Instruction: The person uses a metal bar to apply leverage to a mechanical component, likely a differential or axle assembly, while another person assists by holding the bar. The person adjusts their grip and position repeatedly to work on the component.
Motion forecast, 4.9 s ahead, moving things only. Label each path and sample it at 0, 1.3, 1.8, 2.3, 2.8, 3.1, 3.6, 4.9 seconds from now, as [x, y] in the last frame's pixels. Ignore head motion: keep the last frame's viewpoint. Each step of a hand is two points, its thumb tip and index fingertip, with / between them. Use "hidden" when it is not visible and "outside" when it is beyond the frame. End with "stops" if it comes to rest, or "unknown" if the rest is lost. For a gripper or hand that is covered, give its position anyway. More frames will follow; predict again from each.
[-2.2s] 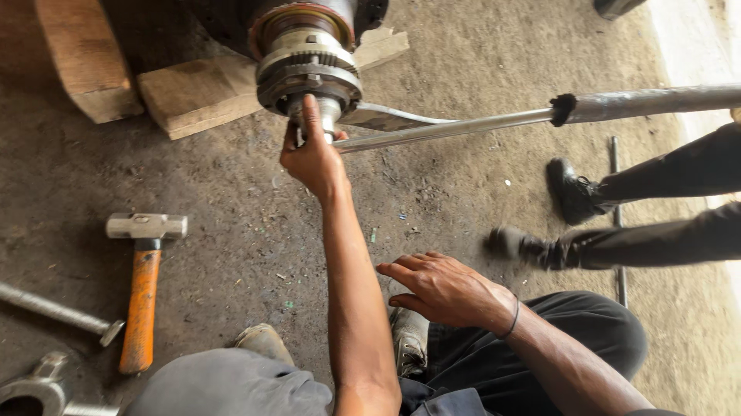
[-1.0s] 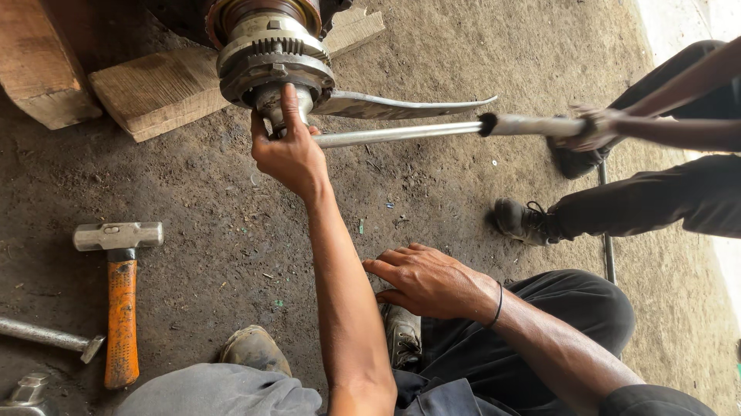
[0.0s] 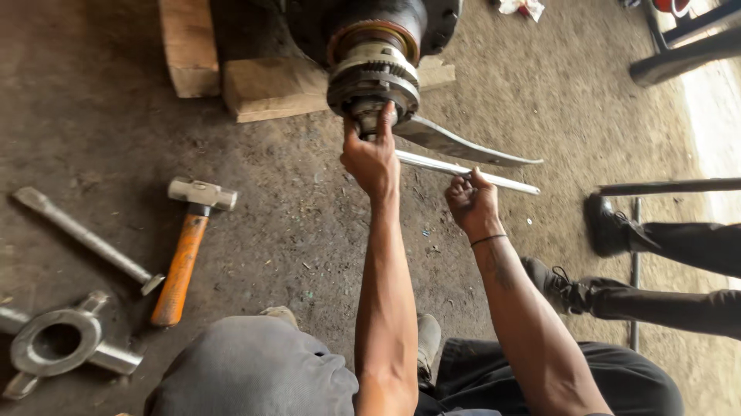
long steel socket wrench: [446, 168] [472, 123] [483, 134] [505, 122] [498, 133] stops
left hand: [386, 102]/[361, 102] [362, 114]/[383, 129] [367, 110]/[384, 125] [363, 107]/[380, 125] [356, 106]/[375, 123] stops
right hand: [479, 165]/[469, 172] [589, 69]/[567, 88] [584, 98]/[571, 111] [471, 277]/[458, 242] [472, 291]/[462, 250] [464, 295]/[457, 254] [447, 297]/[439, 255] [440, 300]/[432, 257]

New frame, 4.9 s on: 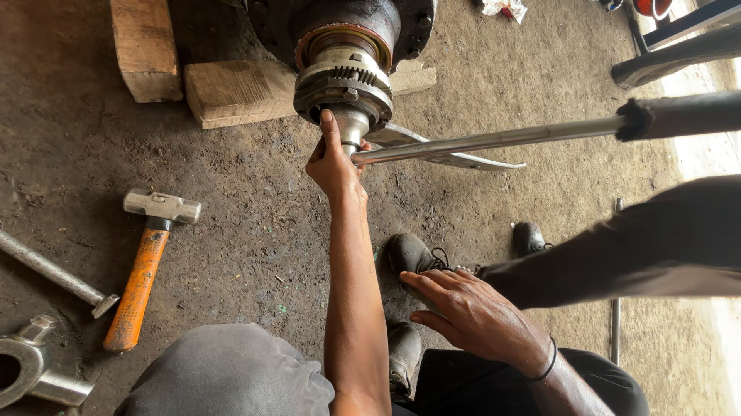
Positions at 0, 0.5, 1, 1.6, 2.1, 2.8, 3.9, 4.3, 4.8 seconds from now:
long steel socket wrench: [469, 143] [459, 152] [455, 156] [443, 163] [440, 165] [409, 179] [445, 193] [464, 135] [456, 148]
left hand: [328, 112]/[347, 129] [332, 111]/[338, 121] [333, 112]/[337, 122] [340, 112]/[331, 122] [338, 111]/[334, 120] [354, 120]/[321, 116] [342, 140]/[330, 144] [324, 123]/[348, 135] [332, 114]/[352, 128]
right hand: [410, 318]/[403, 272] [407, 318]/[401, 273] [406, 318]/[401, 273] [404, 321]/[398, 274] [401, 324]/[395, 277] [396, 324]/[391, 277] [478, 180]/[473, 190] [548, 104]/[536, 110] [551, 112]/[539, 126]

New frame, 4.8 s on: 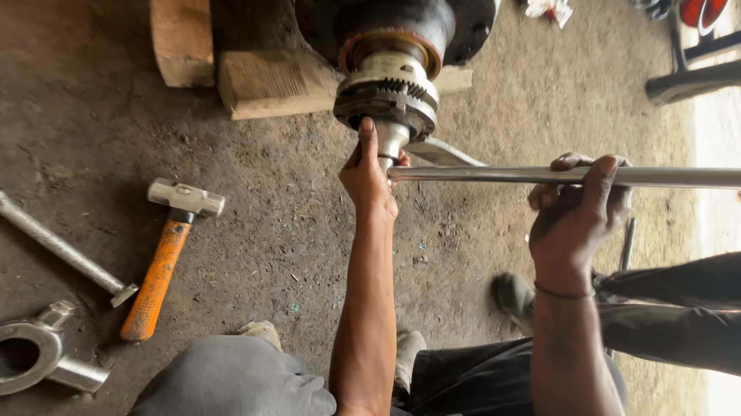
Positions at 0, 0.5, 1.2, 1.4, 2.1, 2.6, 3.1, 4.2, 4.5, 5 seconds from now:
long steel socket wrench: [498, 174] [517, 165] [501, 155] [496, 155] [486, 167] [481, 177] [476, 178] [439, 192] [449, 195] [462, 205]
left hand: [369, 122]/[385, 134] [367, 118]/[384, 131] [361, 115]/[380, 136] [359, 116]/[376, 133] [365, 116]/[376, 132] [372, 118]/[372, 127] [371, 118]/[373, 128] [388, 126]/[350, 119] [389, 127]/[355, 118] [383, 141]/[361, 138]
right hand: [611, 154]/[594, 164] [475, 205]/[466, 199] [458, 371]/[457, 312] [456, 374]/[457, 313] [445, 371]/[446, 306] [441, 364]/[444, 300] [437, 360]/[439, 296] [428, 344]/[429, 287] [457, 210]/[436, 209] [492, 198]/[480, 206]

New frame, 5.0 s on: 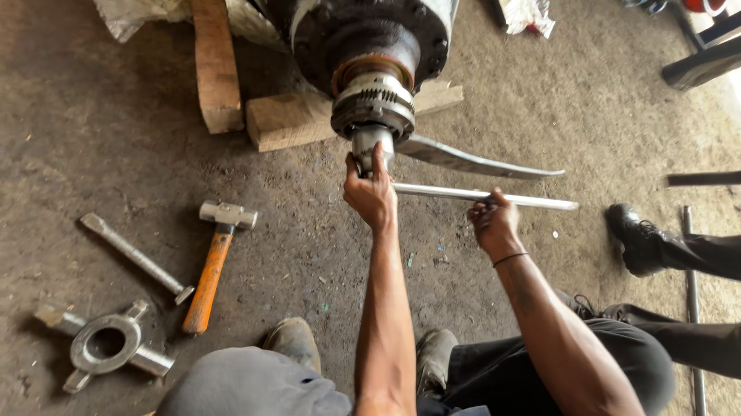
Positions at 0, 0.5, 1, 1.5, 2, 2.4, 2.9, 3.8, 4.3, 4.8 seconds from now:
long steel socket wrench: [463, 194] [475, 132] [478, 147] [514, 143] [468, 152] [469, 150] [484, 146] [472, 160] [473, 161] [454, 173]
left hand: [376, 143]/[361, 148] [353, 134]/[379, 149] [362, 132]/[380, 142] [347, 133]/[364, 146] [342, 132]/[360, 146] [348, 131]/[364, 143] [356, 130]/[373, 143] [361, 128]/[366, 137] [361, 128]/[366, 137] [373, 129]/[359, 133]
right hand: [497, 189]/[487, 198] [548, 99]/[540, 98] [566, 115]/[556, 122] [449, 199]/[441, 198] [430, 267]/[437, 239] [426, 270]/[431, 241] [426, 263]/[428, 236] [422, 265]/[424, 236] stops

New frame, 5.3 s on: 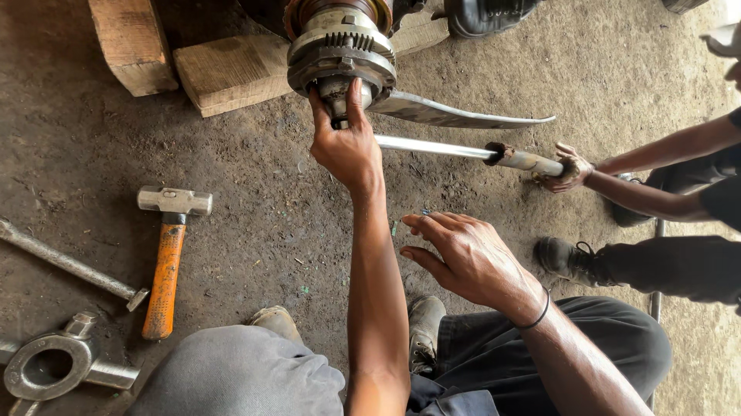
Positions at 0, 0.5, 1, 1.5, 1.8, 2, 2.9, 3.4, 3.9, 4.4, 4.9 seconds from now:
long steel socket wrench: [419, 146] [441, 146] [466, 155] [478, 72] [482, 89] [484, 101] [498, 94] [507, 92] [490, 96] [489, 99] [475, 113]
left hand: [355, 88]/[318, 86] [353, 85]/[321, 84] [356, 111]/[329, 114] [318, 83]/[346, 90] [328, 83]/[350, 88] [332, 86]/[348, 92] [324, 87]/[348, 98] [326, 86]/[351, 101] [327, 86]/[349, 100] [328, 86]/[351, 98] [332, 84]/[343, 91]
right hand: [403, 254]/[407, 221] [455, 144]/[434, 149] [495, 135]/[476, 142] [535, 40]/[527, 38] [555, 48]/[550, 50] [547, 83]/[539, 83] [413, 261]/[418, 230] [401, 267]/[405, 235] [397, 267]/[401, 239] [391, 269]/[394, 239] [388, 272]/[391, 241]

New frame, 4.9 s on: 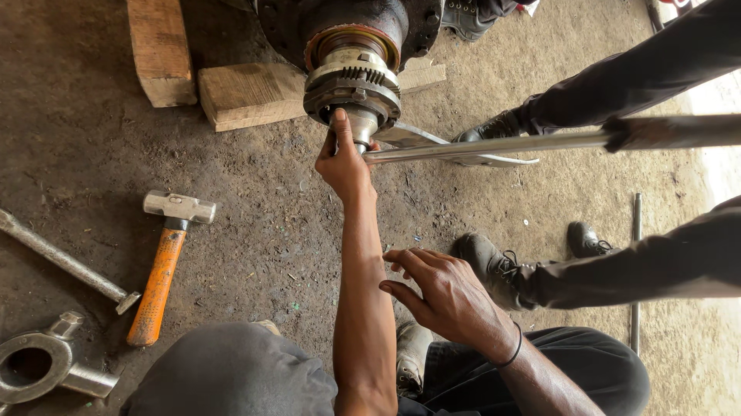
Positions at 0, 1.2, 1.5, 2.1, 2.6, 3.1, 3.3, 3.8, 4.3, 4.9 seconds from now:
long steel socket wrench: [469, 148] [428, 174] [435, 183] [464, 123] [480, 136] [486, 136] [486, 134] [475, 145] [424, 172] [436, 178]
left hand: [341, 111]/[349, 119] [363, 109]/[330, 106] [363, 120]/[338, 117] [328, 109]/[354, 122] [333, 111]/[356, 126] [332, 112]/[354, 129] [333, 112]/[356, 129] [339, 111]/[353, 124] [359, 113]/[339, 116] [360, 115]/[335, 115]
right hand: [383, 287]/[387, 259] [443, 179]/[429, 184] [458, 174]/[450, 185] [514, 106]/[508, 101] [522, 128]/[511, 129] [501, 132]/[491, 136] [502, 131]/[492, 136] [502, 134]/[488, 147] [458, 167]/[436, 179] [457, 169]/[443, 172]

